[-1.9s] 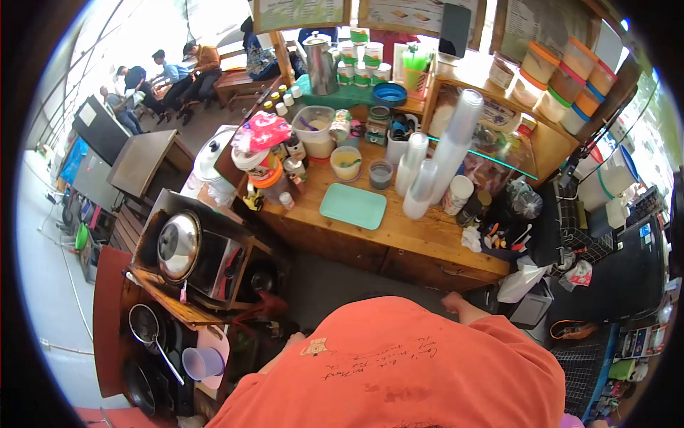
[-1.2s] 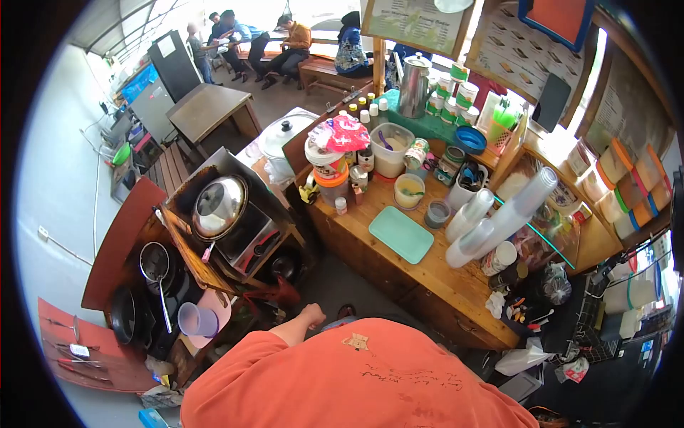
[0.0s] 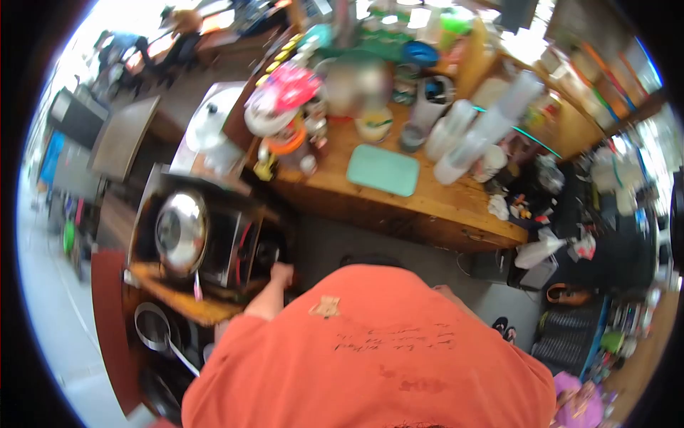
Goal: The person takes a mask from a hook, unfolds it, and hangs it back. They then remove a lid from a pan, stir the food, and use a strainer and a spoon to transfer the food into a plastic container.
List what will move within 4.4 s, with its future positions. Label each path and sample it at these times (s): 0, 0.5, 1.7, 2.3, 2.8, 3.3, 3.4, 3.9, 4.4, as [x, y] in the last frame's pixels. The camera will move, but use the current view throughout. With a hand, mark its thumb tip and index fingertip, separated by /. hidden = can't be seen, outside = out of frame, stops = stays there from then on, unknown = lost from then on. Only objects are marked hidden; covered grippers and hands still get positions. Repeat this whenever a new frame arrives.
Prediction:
left hand: [292, 264]/[290, 268] [245, 241]/[259, 245] [315, 269]/[311, 271] [337, 254]/[332, 252] [370, 258]/[365, 255] [364, 262]/[359, 259] [365, 263]/[361, 260] unknown
right hand: [429, 287]/[430, 291] [427, 282]/[428, 286] [422, 284]/[424, 286] [447, 295]/[446, 299] [458, 303]/[458, 308] [461, 294]/[461, 295] [460, 296]/[461, 297] [468, 302]/[467, 301] [485, 299]/[477, 305]

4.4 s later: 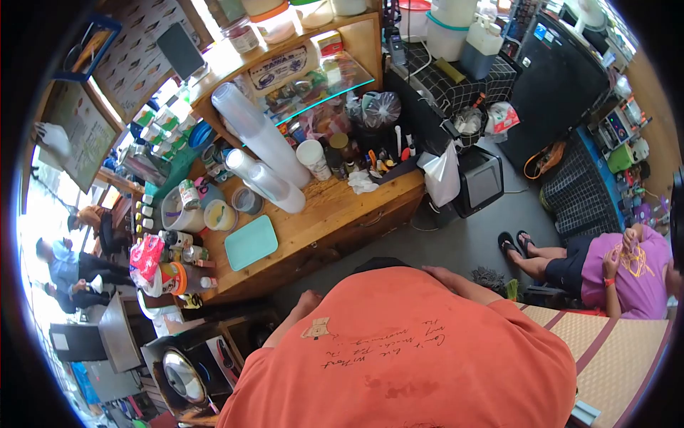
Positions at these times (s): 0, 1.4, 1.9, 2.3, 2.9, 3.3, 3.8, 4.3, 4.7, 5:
left hand: [321, 293]/[320, 296] [304, 324]/[303, 324] [303, 313]/[302, 313] [287, 306]/[288, 305] [280, 266]/[279, 256] [308, 287]/[306, 272] [319, 293]/[313, 257] [319, 276]/[318, 245] [331, 269]/[330, 243] [326, 289]/[346, 263]
right hand: [421, 270]/[421, 278] [388, 252]/[397, 256] [327, 277]/[341, 281] [312, 251]/[327, 257] [212, 188]/[222, 198] [234, 169]/[240, 177] [261, 191]/[266, 198] [285, 210]/[289, 216] [289, 212]/[292, 218] [291, 213]/[293, 219]

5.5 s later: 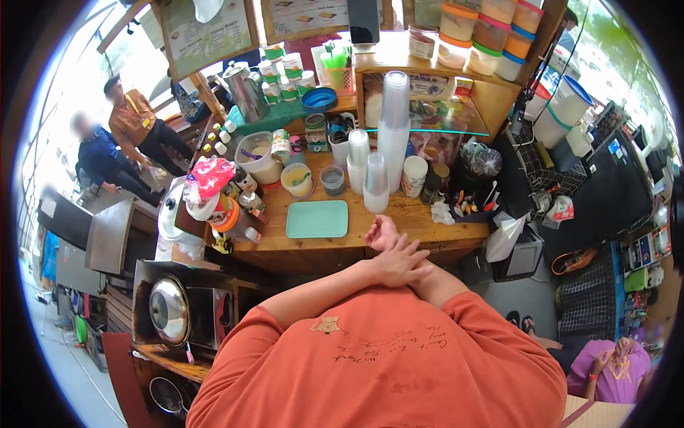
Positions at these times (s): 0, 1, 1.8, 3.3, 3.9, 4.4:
left hand: [426, 267]/[423, 248] [431, 274]/[418, 279] [430, 275]/[424, 274] [500, 283]/[498, 263] [442, 226]/[435, 222] [190, 6]/[178, 14]
right hand: [376, 213]/[377, 218] [372, 225]/[373, 230] [378, 230]/[380, 237] [432, 226]/[434, 233] [408, 217]/[409, 224] [425, 229]/[427, 233]

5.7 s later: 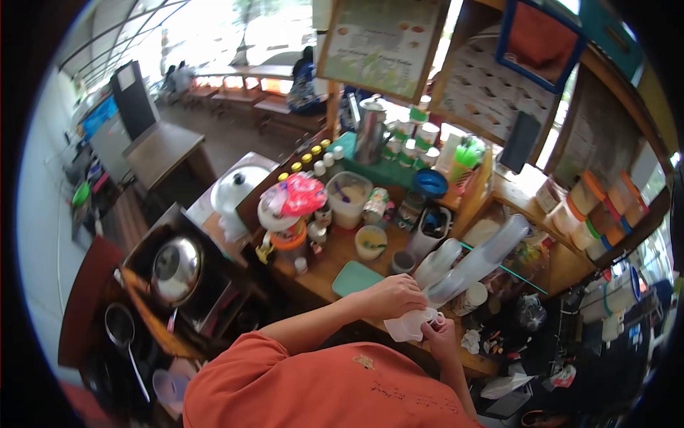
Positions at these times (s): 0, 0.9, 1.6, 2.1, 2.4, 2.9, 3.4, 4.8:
white face mask: [410, 324] outside [390, 407] [320, 390] [288, 386] [295, 382] [341, 371] [417, 34]
left hand: [420, 308]/[424, 304] [400, 405]/[401, 402] [363, 399]/[365, 395] [279, 378]/[284, 379] [260, 374]/[260, 365] [292, 366]/[292, 360] [334, 357]/[332, 352] outside
right hand: [422, 321]/[418, 322] [407, 399]/[407, 397] [403, 375]/[409, 378] [351, 370]/[352, 366] [320, 369]/[321, 367] [338, 369]/[321, 372] [374, 357]/[372, 352] [443, 324]/[438, 325]

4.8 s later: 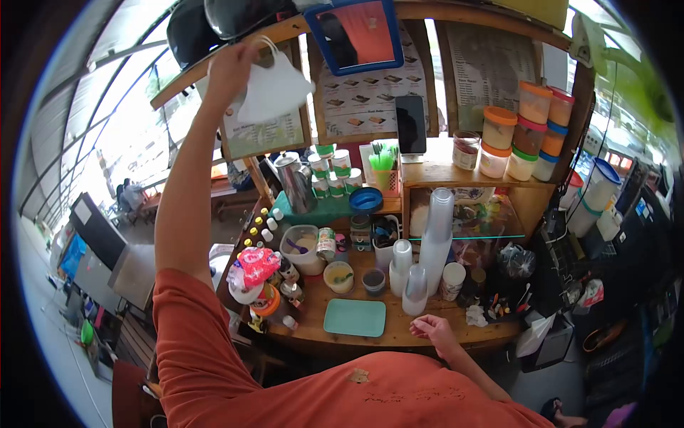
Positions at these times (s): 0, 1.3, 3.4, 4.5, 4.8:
left hand: [255, 45]/[251, 54] [256, 81]/[254, 86] unknown
right hand: [417, 319]/[413, 322] [398, 332]/[396, 334] unknown

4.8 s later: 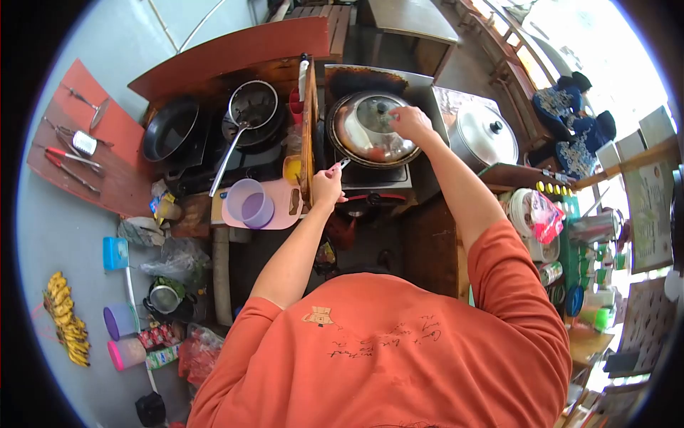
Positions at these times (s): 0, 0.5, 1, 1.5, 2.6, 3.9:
left hand: [339, 162]/[337, 173] [335, 165]/[336, 164] [339, 177]/[337, 173] [338, 178]/[333, 177] [361, 195]/[356, 197] [339, 167]/[334, 163]
right hand: [394, 122]/[391, 114] [380, 107]/[384, 98] [380, 104]/[384, 94] [378, 110]/[383, 101] [377, 112]/[381, 100] [378, 104]/[385, 96]

